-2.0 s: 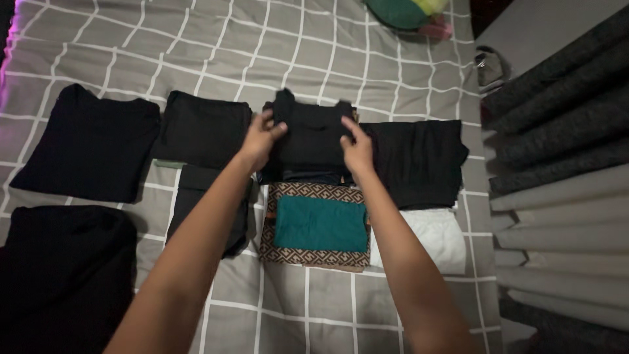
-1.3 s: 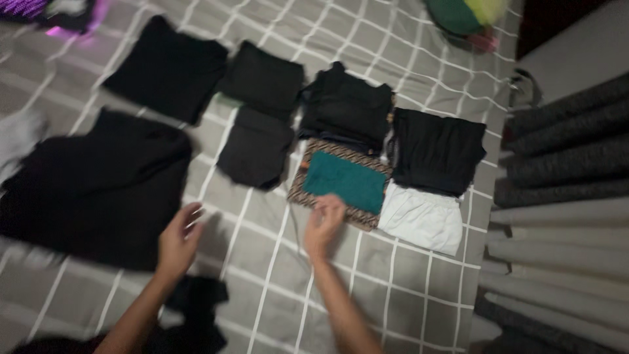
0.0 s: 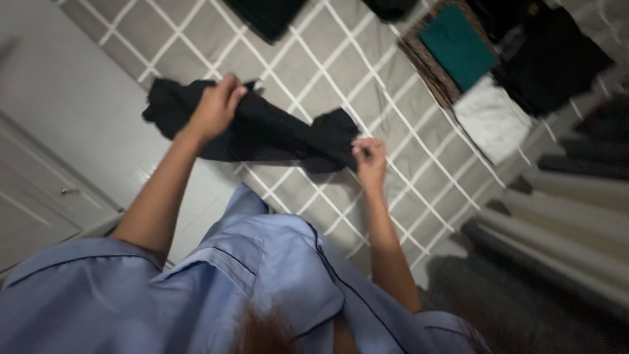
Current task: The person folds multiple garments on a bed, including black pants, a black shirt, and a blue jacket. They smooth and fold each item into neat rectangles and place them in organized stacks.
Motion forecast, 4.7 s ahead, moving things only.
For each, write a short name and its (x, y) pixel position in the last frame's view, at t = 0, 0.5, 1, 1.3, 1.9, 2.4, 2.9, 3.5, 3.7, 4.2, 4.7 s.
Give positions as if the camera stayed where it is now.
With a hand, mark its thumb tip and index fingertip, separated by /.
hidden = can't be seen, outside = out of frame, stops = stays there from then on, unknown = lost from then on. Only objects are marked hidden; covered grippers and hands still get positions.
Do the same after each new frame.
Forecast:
black pants: (258, 128) (309, 114) (332, 175) (324, 172) (310, 176) (338, 187) (486, 133) (627, 125) outside outside outside
left hand: (248, 90)/(242, 87) (329, 77)/(327, 63) (312, 124)/(312, 119) (283, 151)/(274, 122) (288, 174)/(288, 155) (324, 177)/(325, 153) (394, 59)/(392, 14) outside outside unknown
right hand: (354, 149)/(358, 143) (540, 145)/(553, 134) outside (583, 268)/(589, 264) (322, 175)/(325, 146) (349, 159)/(350, 143) outside outside outside outside outside

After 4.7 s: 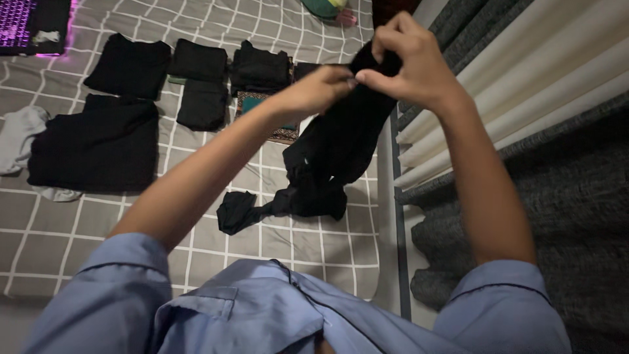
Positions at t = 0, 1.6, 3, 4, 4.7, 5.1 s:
black pants: (339, 138) (302, 116) (309, 141) (360, 150) (301, 131) (284, 125)
right hand: (362, 77)/(382, 60) (401, 80)/(425, 76) (348, 80)/(352, 71) (345, 178)/(340, 164) (332, 155)/(331, 149) (353, 133)/(348, 125)

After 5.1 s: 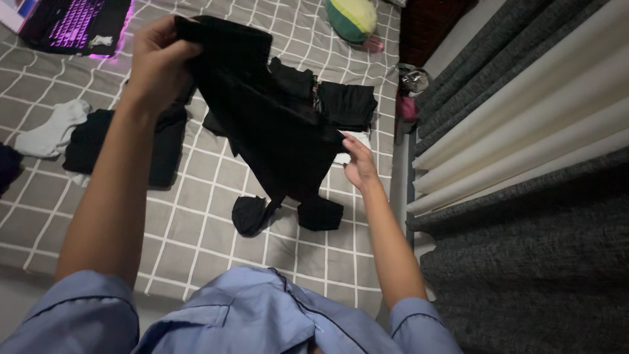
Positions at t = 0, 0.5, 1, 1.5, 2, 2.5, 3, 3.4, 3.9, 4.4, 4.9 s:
black pants: (275, 128) (401, 143) (344, 122) (234, 180) (213, 198) (234, 179) (258, 170) (270, 165) (257, 176) (270, 174) (273, 176)
left hand: (196, 49)/(201, 31) (304, 97)/(342, 69) (216, 107)/(244, 79) (105, 176)/(117, 151) (38, 188)/(51, 173) (84, 170)/(92, 157) (311, 194)/(321, 178) (315, 209)/(325, 200) (330, 254)/(334, 248) (361, 231)/(376, 233) (372, 223)/(382, 220)
right hand: (347, 143)/(343, 133) (505, 134)/(519, 126) (425, 57)/(423, 51) (261, 139)/(248, 131) (248, 173)/(245, 161) (360, 225)/(377, 223) (362, 211)/(374, 207) (385, 196)/(391, 188) (377, 216)/(386, 217) (379, 224)/(389, 217) (368, 209)/(372, 220)

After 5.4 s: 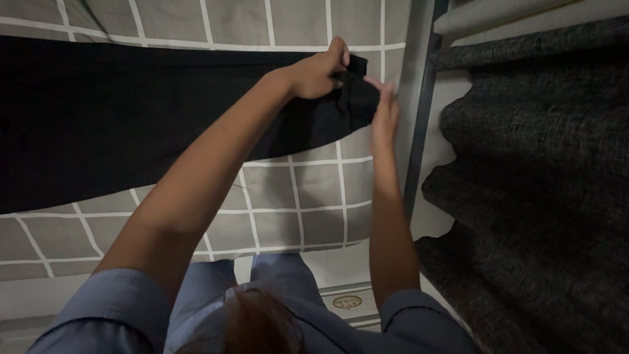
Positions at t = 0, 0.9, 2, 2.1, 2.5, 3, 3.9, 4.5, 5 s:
black pants: (138, 118) (146, 131) (162, 149) (170, 151) (178, 152) (205, 140) (116, 140) (195, 134) (190, 126)
left hand: (342, 79)/(345, 56) (73, 124)/(40, 92) (78, 87)/(64, 62) (88, 73)/(76, 57) (84, 60)/(85, 54) (100, 45)/(100, 37) (94, 126)/(168, 117) (106, 163)/(101, 151) (91, 143)/(59, 131)
right hand: (390, 84)/(367, 78) (369, 88)/(387, 91) (421, 138)/(434, 130) (422, 139)/(434, 129) (422, 143)/(409, 144) (461, 152)/(467, 161) (189, 120)/(188, 76) (119, 165)/(107, 145) (290, 150)/(294, 128)

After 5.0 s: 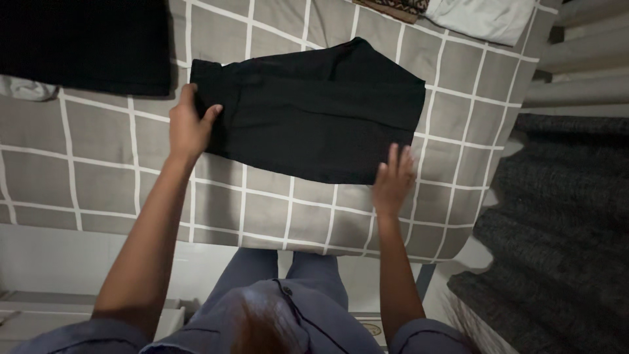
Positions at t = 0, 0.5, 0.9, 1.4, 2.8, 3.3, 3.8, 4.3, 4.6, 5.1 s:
black pants: (310, 116) (323, 106) (311, 103) (302, 115) (330, 121) (353, 130) (340, 140) (315, 153) (310, 155) (458, 21)
left hand: (220, 105)/(197, 86) (358, 176)/(369, 160) (385, 181)/(406, 168) (324, 139)/(331, 126) (361, 154)/(348, 121) (344, 162)/(336, 139) (321, 173)/(289, 163) (266, 164)/(267, 155) (263, 156)/(263, 148) outside
right hand: (383, 164)/(395, 145) (429, 98)/(437, 77) (444, 72)/(439, 68) (440, 90)/(436, 95) (378, 132)/(359, 125) (390, 150)/(407, 145) (382, 160)/(403, 150) (355, 183)/(343, 167) (343, 177)/(331, 168) (504, 46)/(494, 22)

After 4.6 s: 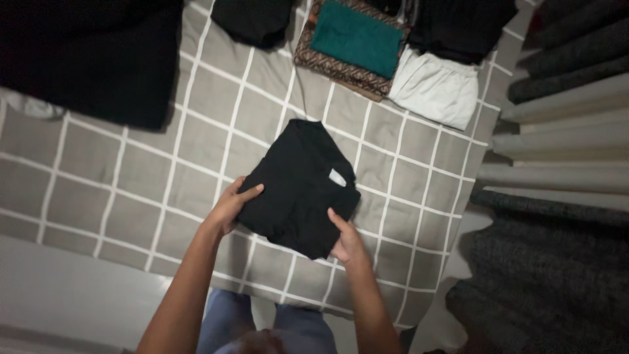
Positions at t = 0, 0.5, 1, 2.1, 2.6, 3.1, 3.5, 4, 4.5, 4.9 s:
black pants: (300, 192) (526, 72) outside outside stops
wide folded black garment: (93, 59) (93, 59) (93, 59) (93, 59) (93, 59) (148, 82) (198, 200) (181, 174) (182, 180) (197, 178)
left hand: (261, 186)/(260, 180) (395, 29)/(412, 40) outside (385, 12)/outside (174, 148)/(151, 143) (165, 190)/(165, 188) (178, 231)/(156, 226) (171, 219)/(159, 230) (153, 222)/(141, 225) (174, 222)/(138, 228)
right hand: (330, 211)/(319, 204) (458, 114)/(450, 98) outside (458, 81)/(458, 79) (249, 141)/(255, 132) (206, 113)/(213, 105) (228, 256)/(240, 240) (259, 168)/(267, 149) (257, 158)/(271, 161) (276, 157)/(290, 152)

